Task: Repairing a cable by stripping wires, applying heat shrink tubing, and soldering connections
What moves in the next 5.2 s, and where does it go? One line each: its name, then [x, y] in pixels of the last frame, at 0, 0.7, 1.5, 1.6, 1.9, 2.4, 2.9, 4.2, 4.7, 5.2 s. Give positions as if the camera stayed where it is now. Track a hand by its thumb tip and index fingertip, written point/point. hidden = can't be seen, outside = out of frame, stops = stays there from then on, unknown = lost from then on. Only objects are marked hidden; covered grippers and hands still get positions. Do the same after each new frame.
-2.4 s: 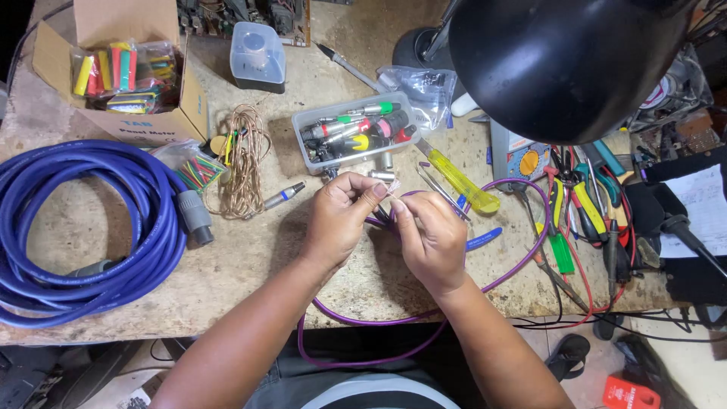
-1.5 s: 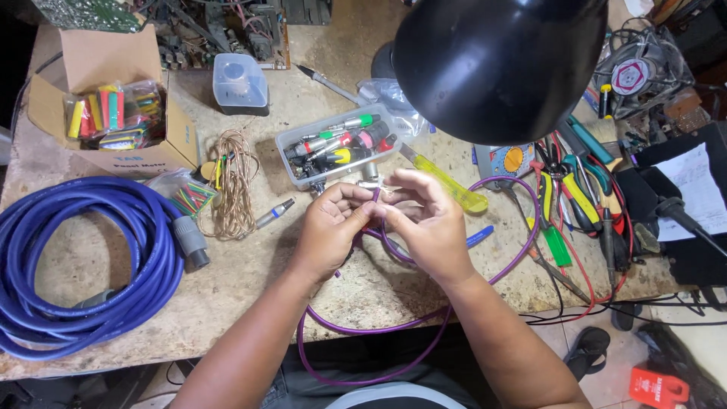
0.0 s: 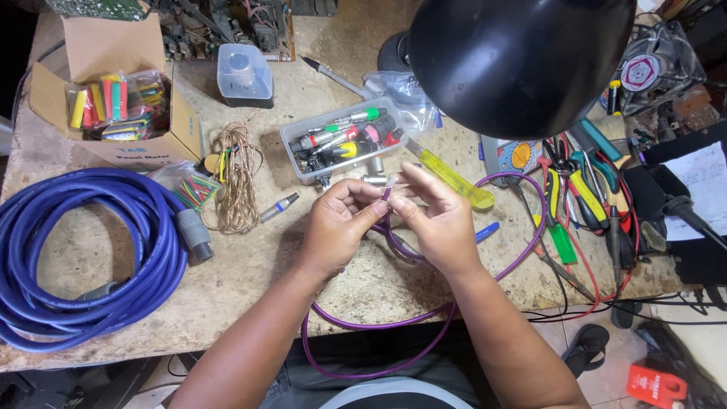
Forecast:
left hand: [385, 200]/[379, 189] [388, 204]/[383, 196] [388, 208]/[386, 199] [387, 205]/[388, 189] [388, 205]/[392, 188] [384, 205]/[386, 190] [384, 203]/[387, 188] [390, 208]/[392, 192] [386, 208]/[390, 192] [392, 213]/[392, 192]
right hand: [392, 201]/[404, 165] [406, 186]/[399, 199] [404, 193]/[402, 189] [401, 194]/[401, 190] [400, 192]/[391, 204] [398, 198]/[396, 192] [403, 194]/[414, 176] [417, 191]/[407, 211] [408, 197]/[406, 194] [423, 188]/[410, 197]

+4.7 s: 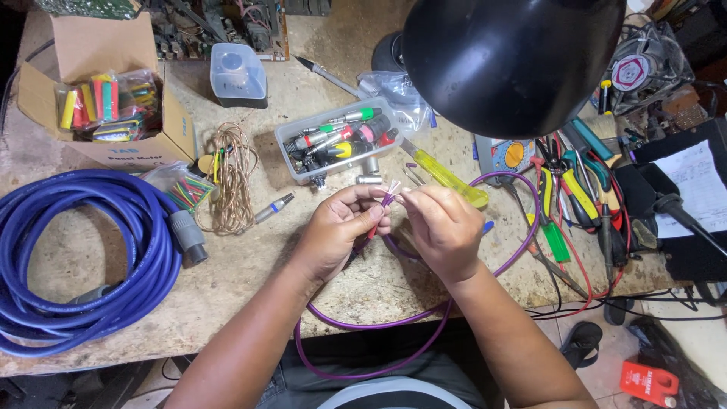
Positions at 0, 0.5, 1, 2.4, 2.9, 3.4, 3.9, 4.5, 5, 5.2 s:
right hand: [405, 197]/[402, 194] [419, 187]/[406, 196] [391, 205]/[394, 195] [393, 191]/[396, 183] [390, 195]/[391, 191] [387, 207]/[389, 201] [410, 189]/[404, 185] [392, 187]/[385, 193] stops

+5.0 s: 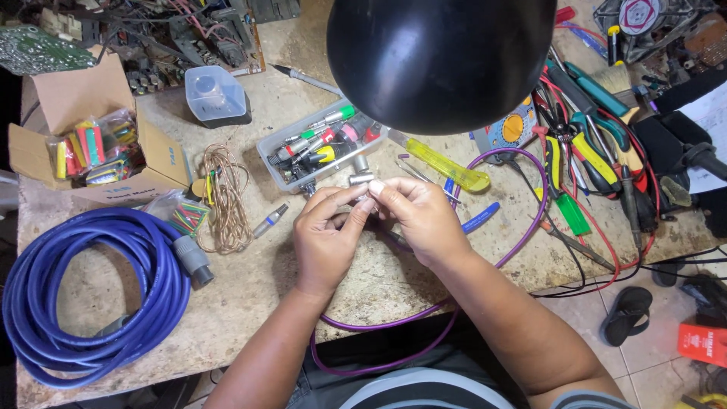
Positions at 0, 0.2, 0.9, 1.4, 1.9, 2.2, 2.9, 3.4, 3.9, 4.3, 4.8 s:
purple audio cable: [420, 316] [421, 316] [430, 311] [430, 307] [435, 307] [439, 306] [449, 300] [462, 306] [453, 307] [450, 316] [447, 299]
blue-handled flush cutters: [469, 212] [469, 212] [469, 212] [469, 212] [474, 228] [504, 223] [542, 170] [554, 216] [532, 209] [515, 247] [521, 142]
left hand: [370, 200]/[364, 183] [369, 198]/[367, 188] [366, 197]/[369, 197] stops
right hand: [375, 187]/[371, 196] [378, 184]/[374, 196] [390, 186]/[386, 192] [491, 192]/[485, 185] [497, 232]/[484, 234] [502, 235]/[502, 220] [542, 217]/[567, 204] [573, 238]/[560, 227] [492, 241]/[539, 186] [529, 300]/[525, 239] [542, 148]/[534, 171]

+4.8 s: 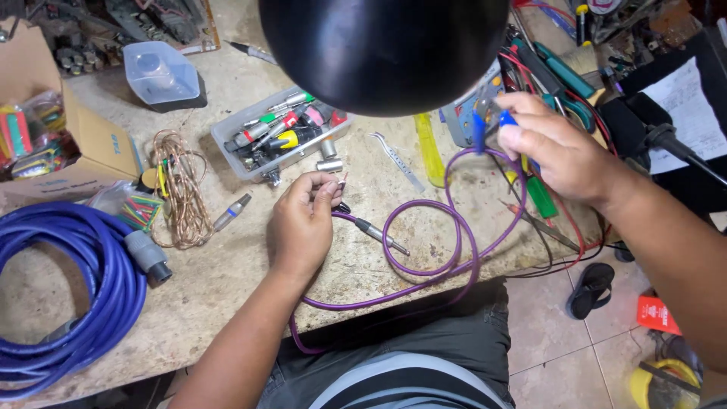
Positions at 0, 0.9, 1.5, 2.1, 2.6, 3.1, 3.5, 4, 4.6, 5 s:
purple audio cable: [420, 285] [401, 293] [402, 293] [402, 294] [403, 294] [398, 293] [409, 291] [395, 304] [380, 316] [394, 298]
blue-handled flush cutters: [490, 123] [354, 180] [344, 185] [355, 188] [363, 189] [416, 170] [422, 177] [431, 176] stops
left hand: [330, 184]/[336, 185] [329, 190]/[337, 187] [334, 188]/[339, 188] [332, 194]/[339, 189] [334, 195]/[342, 190] [319, 183]/[326, 186] [281, 194]/[284, 190] [269, 255]/[260, 244] [327, 189]/[327, 178] [304, 181]/[305, 173]
right hand: [512, 130]/[504, 154] [371, 165]/[375, 168] [371, 175]/[377, 173] [369, 193]/[381, 172] [368, 204]/[388, 168] [413, 179]/[418, 145] [414, 192]/[413, 174] [392, 219]/[386, 212] [349, 171]/[339, 164] [318, 170]/[313, 149]

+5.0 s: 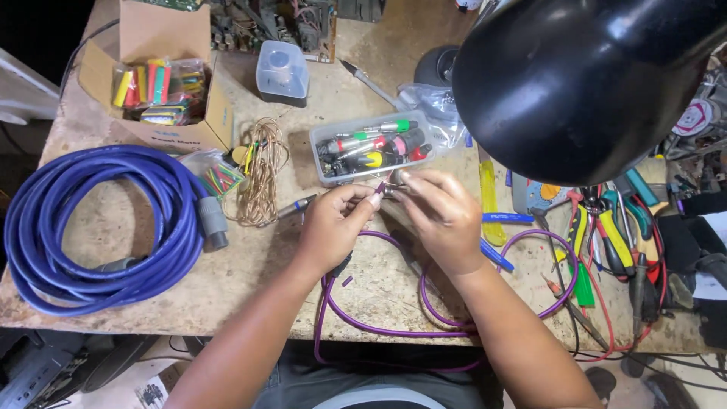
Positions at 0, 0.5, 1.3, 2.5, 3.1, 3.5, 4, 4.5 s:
purple audio cable: [432, 334] [428, 330] [427, 330] [431, 327] [451, 330] [443, 331] [440, 331] [447, 333]
left hand: [374, 199]/[375, 192] [377, 210]/[383, 207] [376, 206]/[381, 203] [388, 214]/[393, 201] [383, 209]/[388, 202] [384, 217]/[387, 205] [387, 216]/[390, 196] [385, 216]/[394, 195]
right hand: [395, 193]/[401, 174] [402, 194]/[398, 211] [401, 199]/[397, 204] [397, 210]/[395, 207] [592, 174]/[587, 171] [544, 231]/[545, 216] [481, 237]/[490, 232] [611, 211]/[623, 205]

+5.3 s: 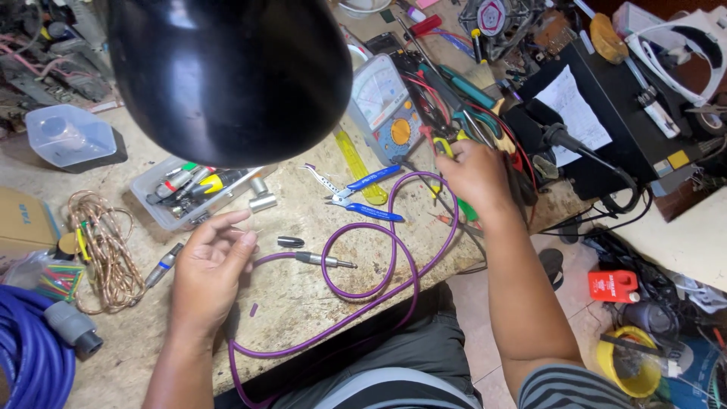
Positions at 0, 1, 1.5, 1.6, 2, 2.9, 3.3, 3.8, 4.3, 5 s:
purple audio cable: [358, 314] [333, 325] [313, 330] [308, 331] [301, 335] [295, 334] [288, 341] [300, 339] [303, 336] [290, 341]
yellow and black wire strippers: [451, 143] [351, 206] [299, 262] [296, 268] [285, 265] [273, 267] [283, 261] [397, 176] [287, 267] [282, 264]
left hand: [254, 238]/[248, 213] [255, 239]/[252, 232] [242, 242]/[240, 238] [236, 244]/[236, 240] [234, 242]/[233, 240] [229, 247]/[230, 240] [227, 239]/[224, 239] [189, 247]/[192, 246] [224, 239]/[215, 236] [231, 244]/[223, 239]
right hand: [440, 158]/[448, 152] [385, 241]/[372, 251] [324, 263]/[298, 276] [319, 273]/[300, 284] [306, 276]/[294, 291] [289, 284]/[284, 287] [297, 280]/[315, 272] [405, 176]/[390, 168] [308, 285]/[301, 263] [303, 279]/[294, 256]

